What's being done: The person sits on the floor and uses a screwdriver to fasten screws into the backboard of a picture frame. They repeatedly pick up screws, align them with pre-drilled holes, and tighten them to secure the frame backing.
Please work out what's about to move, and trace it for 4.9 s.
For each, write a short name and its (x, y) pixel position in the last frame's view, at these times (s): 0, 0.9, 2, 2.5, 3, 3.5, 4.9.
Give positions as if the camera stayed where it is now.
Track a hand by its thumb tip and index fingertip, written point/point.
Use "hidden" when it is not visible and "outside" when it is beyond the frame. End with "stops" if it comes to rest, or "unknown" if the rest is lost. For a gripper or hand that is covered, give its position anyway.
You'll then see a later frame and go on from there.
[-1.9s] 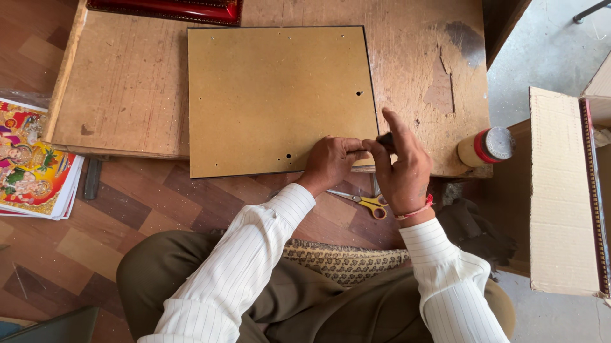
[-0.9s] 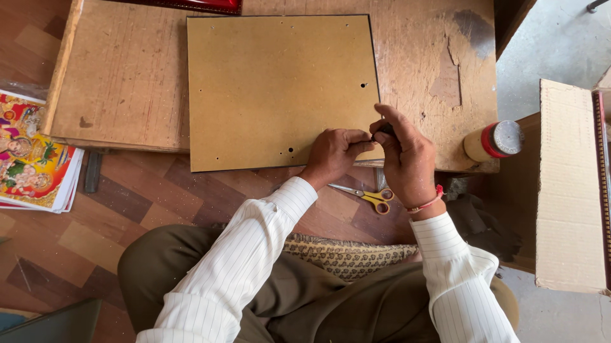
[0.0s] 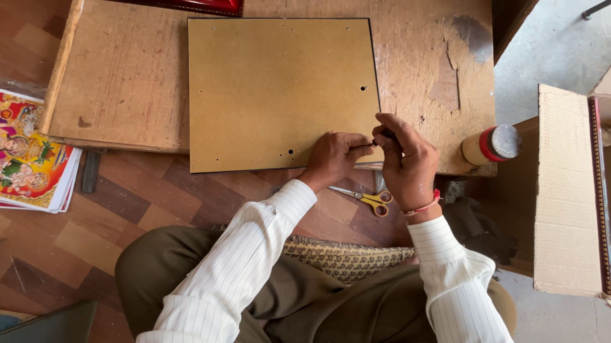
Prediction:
picture frame with tan backboard: (284, 93) (284, 93) (296, 87) stops
black-handled screwdriver: (382, 139) (398, 137) (325, 214) hidden hidden hidden (336, 230)
left hand: (374, 149)/(372, 143) (366, 144)/(373, 130) (316, 156)/(319, 150) (313, 149)/(314, 147) (317, 148)/(315, 149) (319, 148)/(315, 147) (319, 147)/(322, 146)
right hand: (382, 132)/(382, 114) (407, 123)/(423, 103) (329, 227)/(324, 221) (310, 212)/(313, 209) (310, 210)/(313, 207) (310, 209)/(310, 204) (340, 149)/(338, 144)

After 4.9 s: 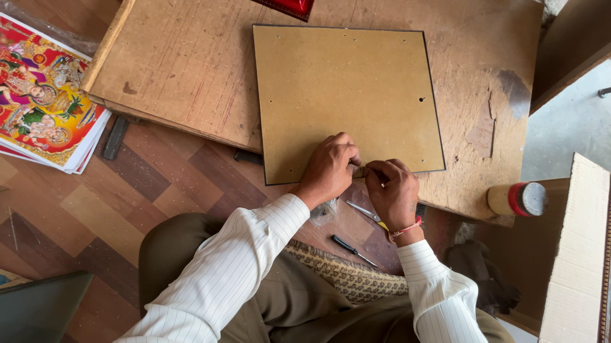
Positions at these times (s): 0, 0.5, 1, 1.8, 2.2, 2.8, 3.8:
black-handled screwdriver: (352, 251) (352, 251) (352, 251) (352, 251) (352, 251) (337, 239) (387, 160)
left hand: (351, 165)/(354, 164) (351, 160)/(354, 159) (355, 162)/(354, 162) (353, 163)/(354, 163) (352, 162)/(353, 162) (355, 163)/(353, 163) (367, 167)/(371, 162)
right hand: (371, 171)/(370, 166) (366, 173)/(365, 169) (365, 172)/(366, 166) (366, 181)/(362, 169) (366, 180)/(364, 168) (335, 236)/(339, 233) (390, 161)/(399, 136)

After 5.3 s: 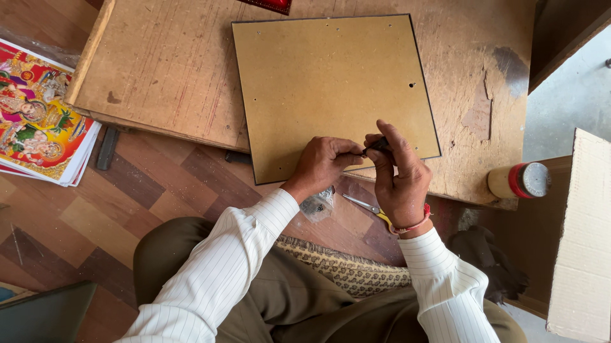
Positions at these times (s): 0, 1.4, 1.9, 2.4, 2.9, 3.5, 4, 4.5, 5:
right hand: (374, 148)/(382, 122) (366, 148)/(382, 142) (369, 146)/(385, 145) (375, 147)/(382, 134) (377, 145)/(379, 127) (376, 146)/(377, 130) (377, 147)/(378, 131) (377, 147)/(379, 137) (372, 151)/(385, 131)

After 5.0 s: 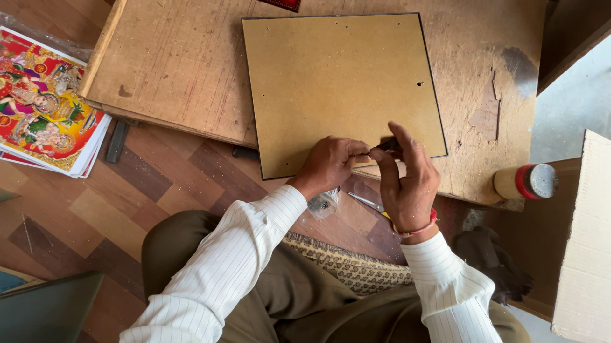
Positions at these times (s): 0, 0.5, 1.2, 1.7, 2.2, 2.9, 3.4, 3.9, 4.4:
picture frame with tan backboard: (343, 91) (343, 91) (343, 91) (343, 91) (347, 92) (367, 87) (362, 92) (360, 80) (361, 81)
black-handled screwdriver: (380, 149) (382, 151) (384, 152) (389, 150) (479, 153) (372, 165) (381, 181) (353, 219) hidden
left hand: (370, 157)/(370, 150) (368, 158)/(371, 153) (369, 157)/(371, 151) (359, 154)/(374, 142) (352, 163)/(359, 157) (316, 162)/(305, 164) (332, 166)/(325, 165) (344, 168)/(335, 165) (344, 167)/(335, 164)
right hand: (379, 149)/(393, 129) (378, 148)/(393, 147) (378, 148)/(385, 144) (380, 146)/(391, 141) (521, 132)/(518, 132) (353, 162)/(370, 158) (365, 174)/(374, 179) (325, 213)/(327, 208) (324, 207)/(322, 199)

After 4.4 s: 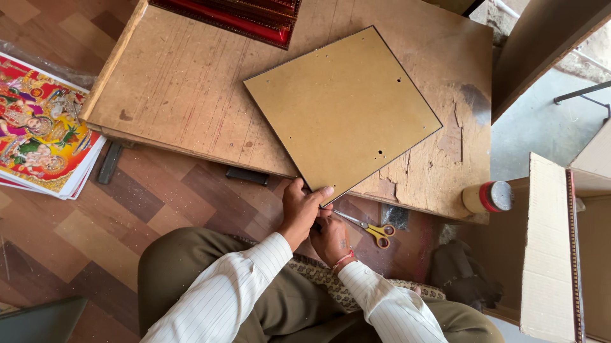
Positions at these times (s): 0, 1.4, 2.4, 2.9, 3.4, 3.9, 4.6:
black-handled screwdriver: hidden (359, 192) (354, 193) (387, 186) (358, 177) (358, 182) (355, 184)
right hand: (311, 226)/(309, 219) (344, 188)/(343, 181) (339, 182)/(344, 180) (384, 169)/(391, 147) (361, 177)/(373, 152) (354, 182)/(368, 164) (353, 184)/(366, 163)

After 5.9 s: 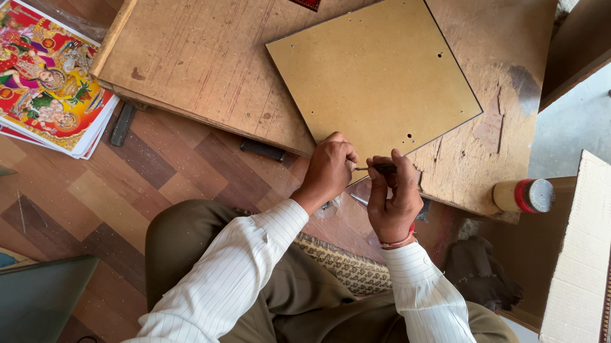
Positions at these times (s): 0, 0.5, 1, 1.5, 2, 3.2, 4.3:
left hand: (350, 161)/(351, 165) (350, 162)/(352, 164) (351, 162)/(352, 164) (351, 161)/(353, 163) (350, 160)/(353, 164) (368, 162)/(365, 161) (367, 167)/(369, 161)
right hand: (377, 170)/(396, 152) (372, 169)/(398, 156) (375, 167)/(394, 150) (372, 169)/(394, 144) (372, 169)/(388, 140) (378, 159)/(390, 128) (373, 158)/(384, 154)

